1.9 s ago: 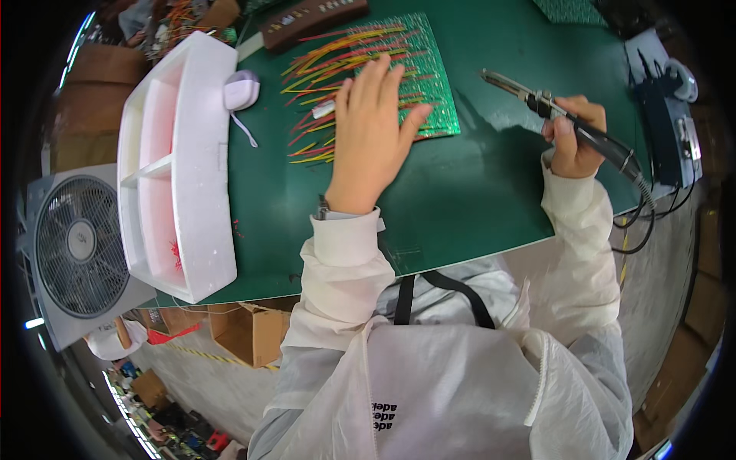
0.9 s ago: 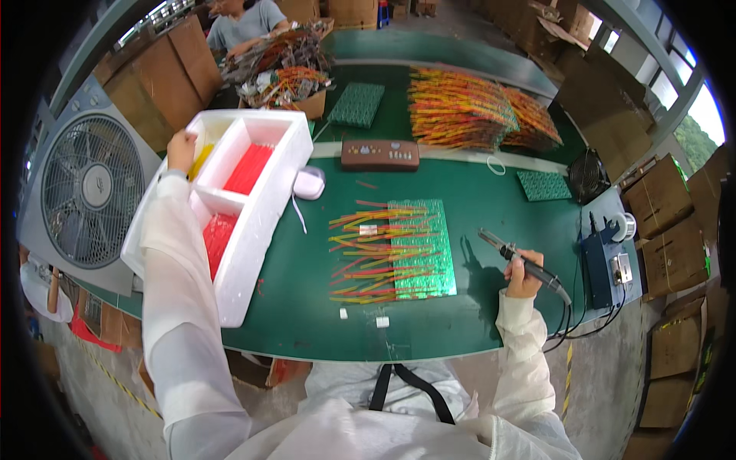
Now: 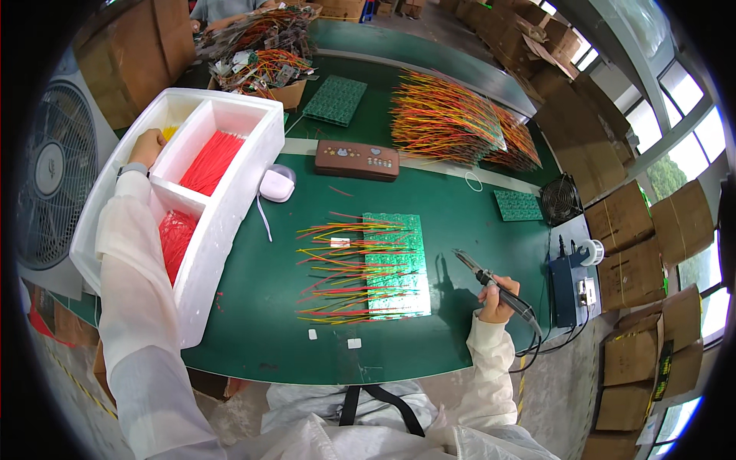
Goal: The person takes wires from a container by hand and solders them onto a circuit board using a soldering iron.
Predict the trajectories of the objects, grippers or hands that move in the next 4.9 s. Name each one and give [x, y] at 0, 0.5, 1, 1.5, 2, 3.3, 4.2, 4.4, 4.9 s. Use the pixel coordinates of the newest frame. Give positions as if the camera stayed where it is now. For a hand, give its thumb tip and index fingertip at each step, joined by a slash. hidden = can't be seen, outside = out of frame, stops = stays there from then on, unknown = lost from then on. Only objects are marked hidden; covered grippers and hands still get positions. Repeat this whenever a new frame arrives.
soldering iron: [499, 289] [508, 278] [493, 230] [491, 234] [489, 233] [483, 249] [482, 254] stops
single yellow wire: hidden [161, 138] [162, 136] [162, 135] [230, 96] [386, 230] [393, 223] stops
left hand: [163, 147]/[161, 145] [159, 130]/[160, 132] [160, 129]/[161, 132] [158, 126]/[157, 128] [250, 91]/[251, 89] [403, 236]/[405, 231] [407, 227]/[406, 222] stops
right hand: [494, 286]/[496, 279] [502, 277]/[509, 270] [493, 224]/[487, 223] [489, 230]/[489, 224] [487, 227]/[486, 221] [470, 244]/[482, 235] [466, 249]/[477, 248] stops

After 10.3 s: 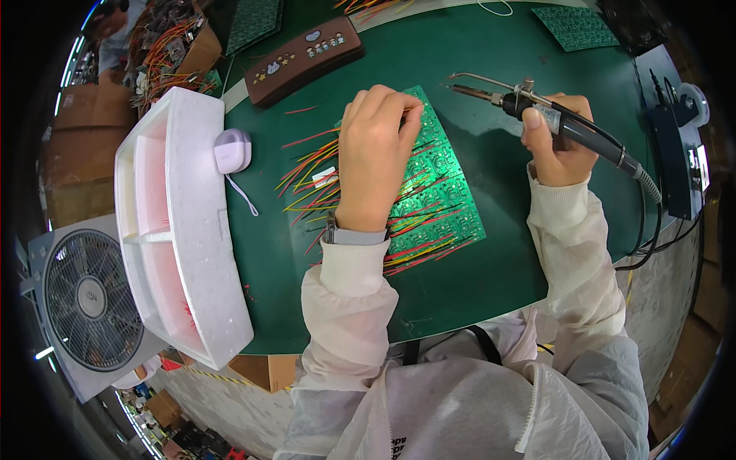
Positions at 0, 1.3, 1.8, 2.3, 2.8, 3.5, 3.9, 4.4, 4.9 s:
soldering iron: [546, 115] [545, 95] [536, 88] [532, 91] [536, 99] [533, 99] [531, 100] [540, 108] [553, 140]
single yellow wire: [391, 116] [357, 136] stops
bunch of yellow wires: hidden hidden hidden [107, 156] [293, 125] [302, 126] [289, 128] [384, 140] [396, 131]
left hand: [414, 112]/[410, 107] [126, 147]/[117, 139] [141, 182]/[139, 179] [109, 153]/[106, 148] [269, 87]/[283, 79] [292, 115]/[302, 110] [278, 117]/[287, 108] [403, 133]/[397, 125] [420, 132]/[417, 129]
right hand: [520, 115]/[535, 106] [525, 94]/[536, 82] [511, 88]/[526, 74] [508, 91]/[521, 76] [508, 96]/[520, 81] unknown

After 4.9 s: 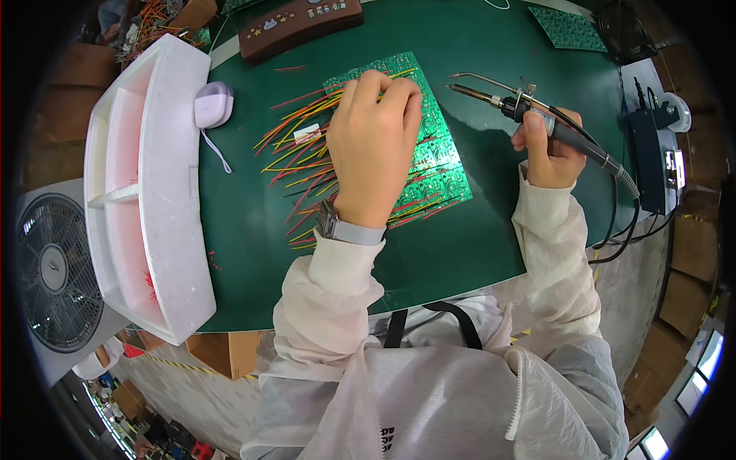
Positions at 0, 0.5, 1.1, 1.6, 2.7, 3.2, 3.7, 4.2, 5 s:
soldering iron: [541, 118] [537, 120] [533, 121] [531, 122] [527, 128] [536, 132] [541, 128] [539, 129] [549, 134]
bunch of yellow wires: [389, 94] [398, 102] [400, 104] [397, 105] [399, 104] [399, 103] [399, 103] [373, 88] [414, 131]
left hand: [412, 98]/[409, 94] [412, 100]/[409, 101] [414, 101]/[412, 98] [413, 103]/[412, 100] [413, 101]/[413, 95] [413, 102]/[413, 98] [416, 98]/[413, 93] [384, 80]/[386, 71] [428, 131]/[431, 117]

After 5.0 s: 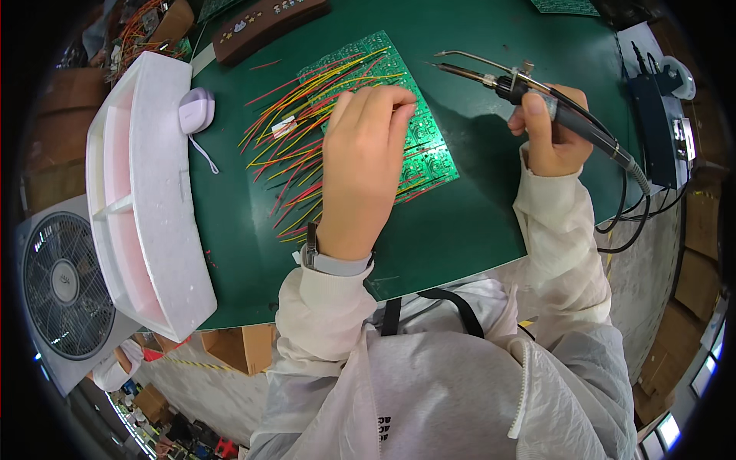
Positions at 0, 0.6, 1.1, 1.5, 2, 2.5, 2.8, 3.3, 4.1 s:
soldering iron: [538, 100] [539, 116] [539, 121] [535, 119] [533, 120] [534, 119] [534, 119] [533, 119] [529, 132]
right hand: [527, 98]/[533, 92] [528, 116]/[538, 110] [526, 113]/[531, 115] [527, 109]/[528, 110] [518, 114]/[523, 113] [524, 109]/[526, 109] [524, 107]/[526, 109] [522, 109]/[524, 109] [509, 129]/[518, 122]

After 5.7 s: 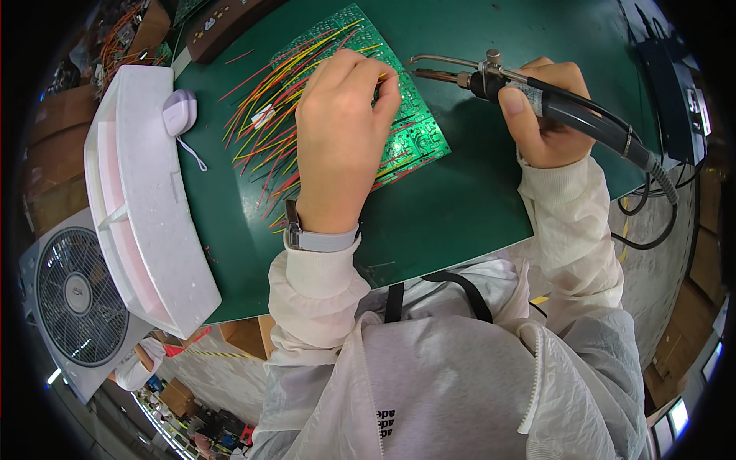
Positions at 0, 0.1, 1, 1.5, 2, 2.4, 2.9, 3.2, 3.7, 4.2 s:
soldering iron: [526, 97] [523, 96] [541, 90] [543, 95] [538, 101] [545, 107] [545, 105] [544, 104] stops
green circuit board with wires: [360, 94] [360, 94] [360, 94] [360, 94] [343, 78] [354, 78] stops
bunch of yellow wires: [373, 85] [371, 85] [356, 80] [402, 180] [369, 107] [375, 98] [379, 97] stops
right hand: [496, 91]/[523, 82] [495, 93]/[521, 83] [513, 87]/[536, 80] [517, 89]/[538, 82] [515, 94]/[533, 87] [524, 102]/[542, 93] [524, 98]/[543, 95] [523, 99]/[540, 96] stops

